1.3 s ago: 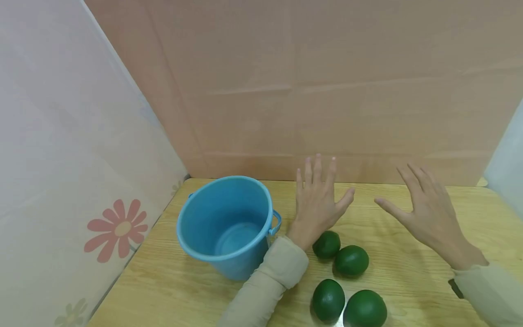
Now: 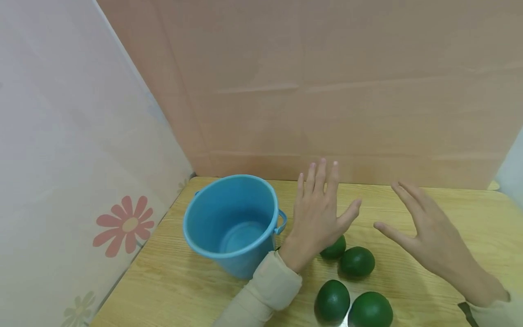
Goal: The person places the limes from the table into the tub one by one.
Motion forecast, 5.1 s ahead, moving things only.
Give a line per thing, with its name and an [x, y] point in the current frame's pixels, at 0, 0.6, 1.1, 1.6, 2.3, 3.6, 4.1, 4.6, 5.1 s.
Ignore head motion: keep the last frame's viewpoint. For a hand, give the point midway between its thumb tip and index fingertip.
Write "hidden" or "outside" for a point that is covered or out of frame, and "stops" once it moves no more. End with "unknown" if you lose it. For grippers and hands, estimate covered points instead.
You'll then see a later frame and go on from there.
left hand: [355, 181] [351, 187] [350, 196] [338, 202] [295, 201] [245, 198] [230, 200] [220, 197] [212, 194]
right hand: [392, 206] [386, 217] [385, 227] [380, 236] [379, 251] [374, 275] [373, 288] [372, 300] [371, 311]

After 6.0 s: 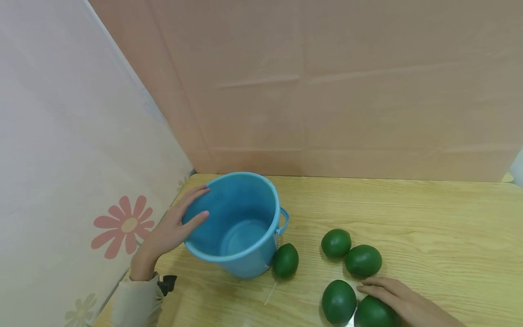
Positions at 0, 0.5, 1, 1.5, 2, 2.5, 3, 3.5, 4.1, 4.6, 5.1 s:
green lime: [376, 312] [376, 313] [375, 313] [377, 308] [379, 281] [370, 255] [361, 246] [353, 243] [349, 241] [338, 235] [331, 228]
left hand: [210, 203] [207, 206] stops
right hand: [373, 318] [371, 319] [371, 321] [374, 315] [373, 287] [364, 263] [354, 251] [347, 248] [345, 247] [333, 242] [327, 235]

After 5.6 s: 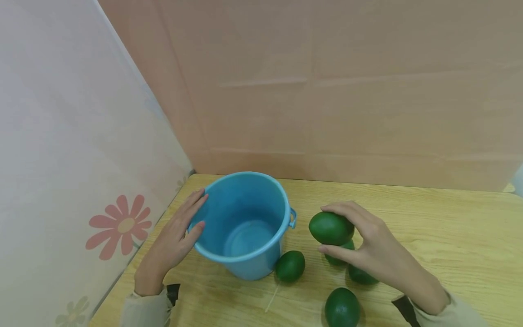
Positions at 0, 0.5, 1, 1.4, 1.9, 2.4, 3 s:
green lime: [332, 228] [321, 223] [314, 218] [306, 213] [298, 213] [289, 212] [276, 213]
right hand: [327, 234] [316, 228] [310, 224] [302, 221] [293, 221] [283, 218] [272, 218]

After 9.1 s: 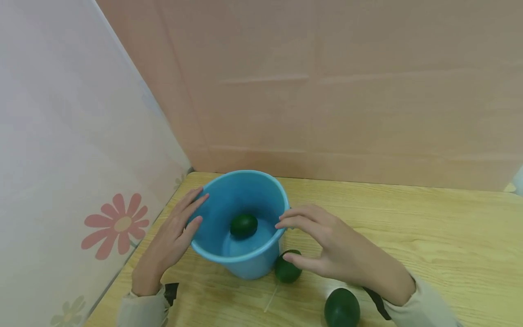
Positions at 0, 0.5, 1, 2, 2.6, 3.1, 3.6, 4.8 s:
right hand: [285, 246] [302, 257] [313, 269] [322, 279] [329, 290] [331, 296] [332, 305] [334, 322]

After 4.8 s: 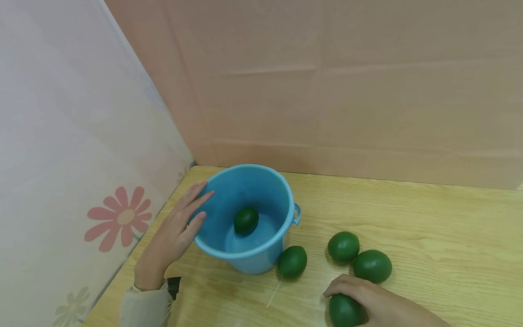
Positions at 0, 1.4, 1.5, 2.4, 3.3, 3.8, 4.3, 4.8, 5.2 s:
green lime: [346, 310] [348, 313] [348, 312] [345, 299] [343, 273] [340, 261] [334, 249] [328, 242] [322, 232]
right hand: [337, 320] [339, 326] [340, 325] [338, 305] [336, 281] [333, 266] [330, 258] [322, 250] [315, 240]

